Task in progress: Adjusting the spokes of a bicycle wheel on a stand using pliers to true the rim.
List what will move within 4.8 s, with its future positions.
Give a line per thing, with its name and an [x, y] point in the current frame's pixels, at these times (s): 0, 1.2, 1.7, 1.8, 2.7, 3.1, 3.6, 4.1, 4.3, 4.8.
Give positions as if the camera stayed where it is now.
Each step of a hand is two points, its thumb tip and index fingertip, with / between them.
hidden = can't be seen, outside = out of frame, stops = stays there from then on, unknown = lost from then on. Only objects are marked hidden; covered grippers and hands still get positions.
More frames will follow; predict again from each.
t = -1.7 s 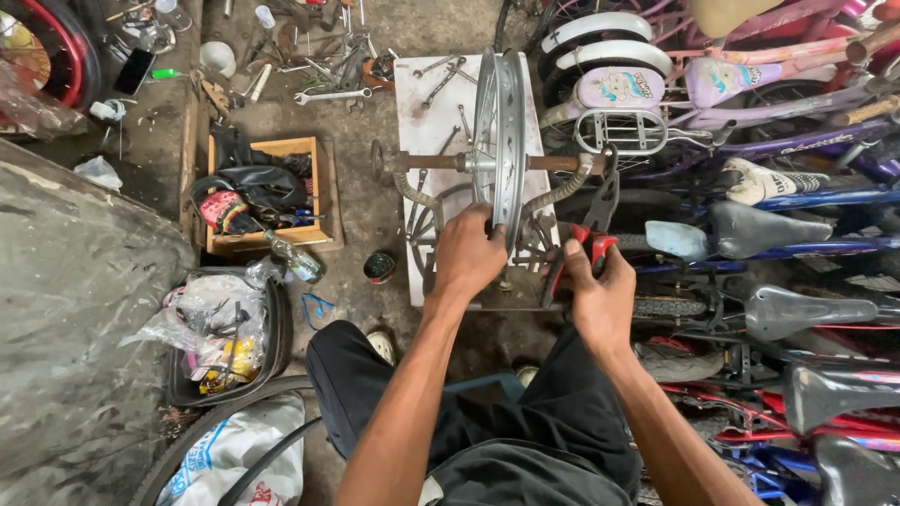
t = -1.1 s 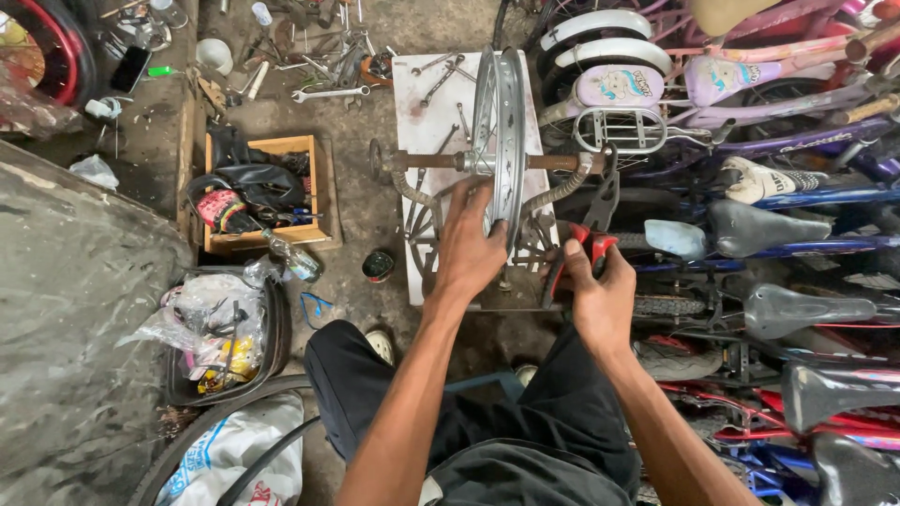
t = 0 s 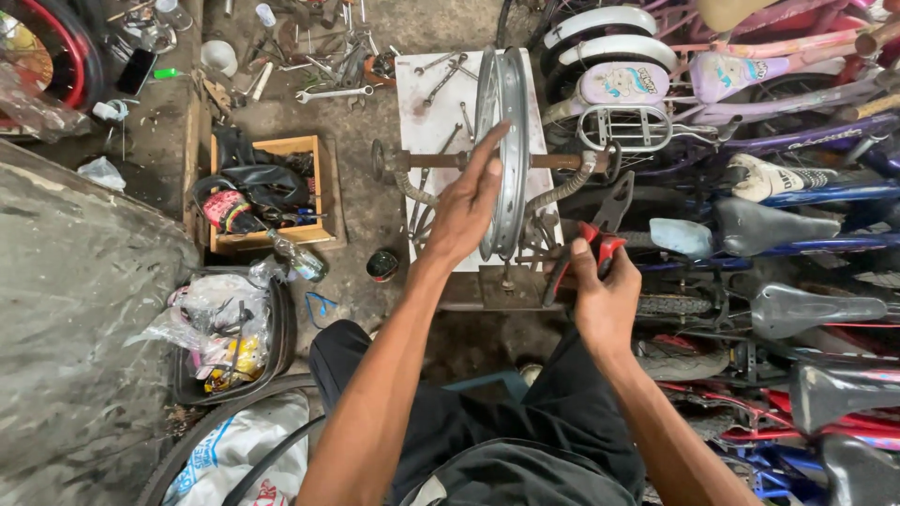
silver spoked bicycle wheel: [503, 152] [506, 148] [512, 149] [511, 150] [503, 133] [503, 145] [495, 167] stops
red-handled pliers: [600, 232] [670, 222] [679, 128] [637, 131] [570, 165] stops
small silver spoke wrench: hidden [587, 252] [587, 252] [587, 252] [587, 252] [622, 265] [541, 224] hidden hidden hidden
left hand: [496, 159]/[506, 128] [503, 245]/[490, 230] [505, 244]/[491, 235] [505, 245]/[490, 233] [494, 256]/[484, 247] [487, 261]/[472, 248] [489, 272]/[483, 226] [470, 279]/[486, 244] [475, 241]/[483, 230] [488, 240]/[489, 221]
right hand: [580, 241]/[576, 237] [643, 228]/[646, 229] [638, 155]/[672, 117] [618, 155]/[643, 119] [622, 250]/[602, 240] [625, 273]/[620, 252] [532, 222]/[525, 222] [518, 229]/[512, 219] [509, 226]/[510, 222] [511, 229]/[499, 223]

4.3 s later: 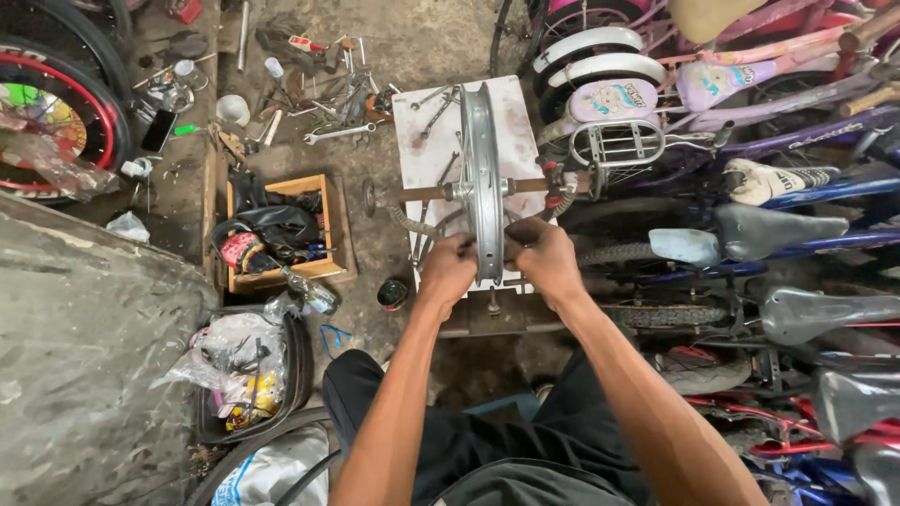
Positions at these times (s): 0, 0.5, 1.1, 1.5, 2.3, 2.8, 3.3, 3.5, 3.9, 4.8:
right hand: [501, 237]/[503, 233] [504, 240]/[492, 235] [500, 234]/[492, 237] [515, 232]/[507, 231] [497, 241]/[491, 236] [495, 250]/[490, 237] [500, 244]/[490, 243] [496, 250]/[486, 238] [484, 253]/[481, 236] [494, 256]/[484, 240]

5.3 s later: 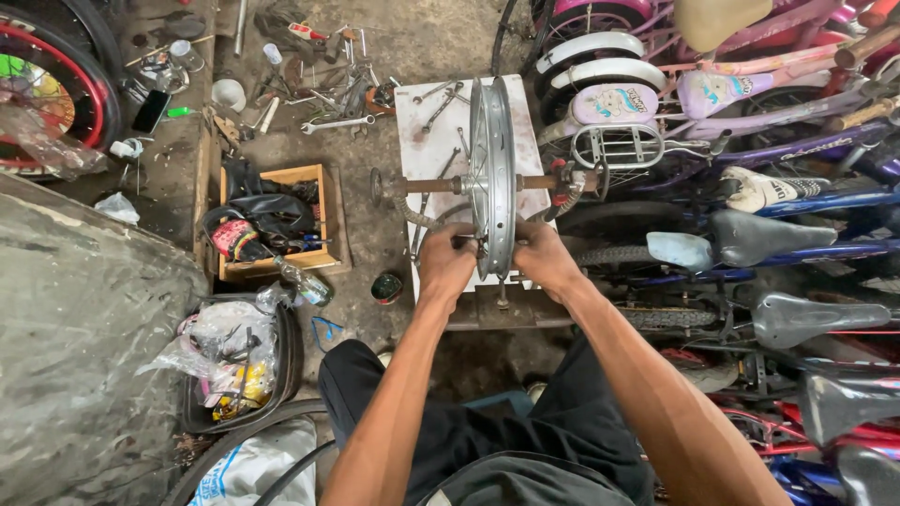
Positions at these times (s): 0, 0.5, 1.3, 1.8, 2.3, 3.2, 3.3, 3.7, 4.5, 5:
left hand: [473, 246]/[473, 229] [467, 237]/[476, 228] [480, 253]/[480, 234] [483, 251]/[482, 237] [483, 256]/[486, 234] [488, 251]/[488, 235] [488, 249]/[488, 235] [487, 248]/[490, 231] [487, 249]/[489, 246] [487, 253]/[489, 254]
right hand: [503, 251]/[487, 230] [492, 252]/[480, 238] [515, 224]/[504, 230] [509, 228]/[496, 224] [515, 221]/[511, 216] [502, 235]/[498, 232] [503, 238]/[500, 237] [508, 226]/[503, 236] [510, 228]/[502, 236] [504, 231]/[497, 232]

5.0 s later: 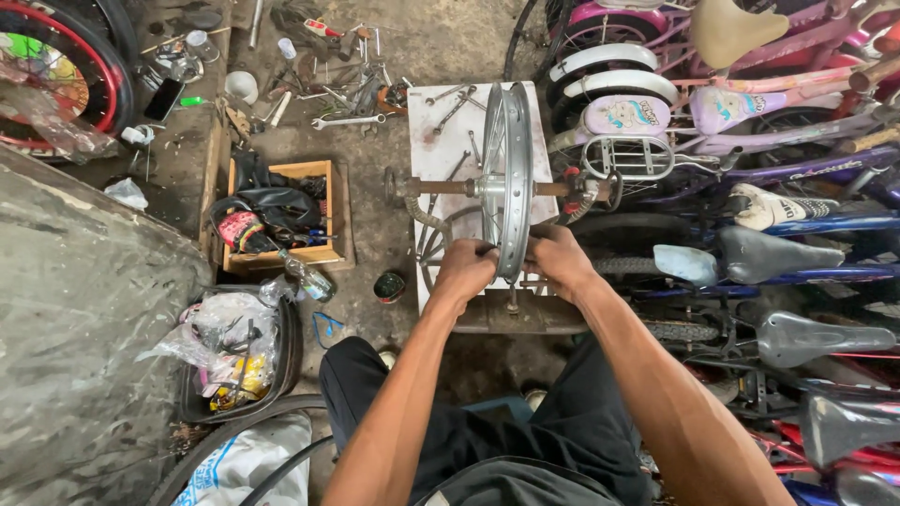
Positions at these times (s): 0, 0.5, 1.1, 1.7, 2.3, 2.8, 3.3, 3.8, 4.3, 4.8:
left hand: [499, 253]/[501, 255] [499, 250]/[501, 237] [499, 250]/[496, 241] [495, 246]/[501, 233] [495, 256]/[495, 231] [499, 242]/[505, 229] [498, 251]/[498, 237] stops
right hand: [517, 232]/[509, 233] [517, 232]/[511, 238] [520, 230]/[514, 234] [516, 230]/[513, 232] [535, 220]/[528, 214] [530, 225]/[522, 225] [514, 235]/[512, 226] [511, 237]/[509, 225] [510, 248]/[506, 232] [514, 235]/[504, 232]

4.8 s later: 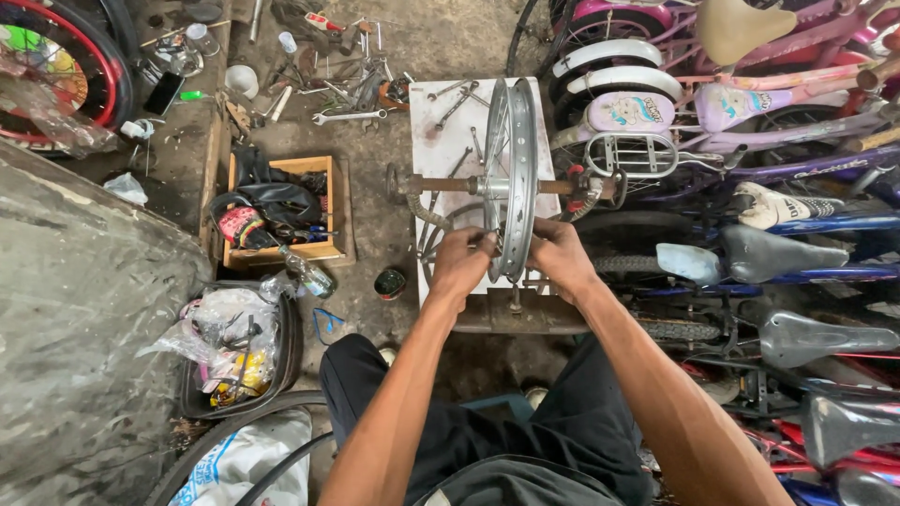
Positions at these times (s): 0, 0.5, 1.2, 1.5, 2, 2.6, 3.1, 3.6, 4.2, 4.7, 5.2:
left hand: [495, 241]/[494, 239] [500, 240]/[494, 225] [493, 242]/[495, 241] [498, 247]/[498, 242] [501, 253]/[505, 245] [500, 252]/[504, 243] [502, 251]/[504, 237] [507, 255]/[507, 241] [503, 253]/[510, 240] [501, 253]/[497, 238] [493, 254]/[509, 246]
right hand: [515, 234]/[504, 231] [514, 236]/[507, 233] [515, 231]/[506, 230] [513, 240]/[508, 235] [525, 228]/[528, 223] [519, 231]/[520, 229] [518, 237]/[520, 229] [522, 239]/[520, 234] [519, 232]/[512, 235] stops

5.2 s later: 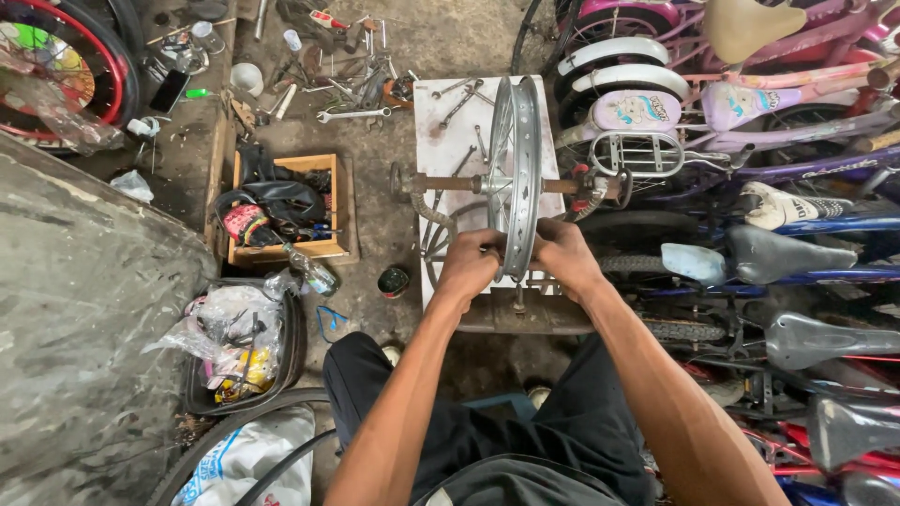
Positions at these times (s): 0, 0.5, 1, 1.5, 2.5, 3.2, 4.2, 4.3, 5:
left hand: [495, 252]/[511, 244] [496, 259]/[505, 239] [501, 248]/[498, 235] [503, 254]/[501, 241] [492, 240]/[496, 228] [497, 248]/[498, 255] [503, 239]/[501, 230] [500, 242]/[499, 231] [506, 250]/[504, 236]
right hand: [521, 231]/[515, 232] [548, 218]/[543, 216] [517, 245]/[514, 233] [517, 246]/[509, 238] [507, 253]/[504, 244] [514, 243]/[506, 243] [526, 229]/[525, 226] [526, 230]/[524, 227] [519, 236]/[518, 240]

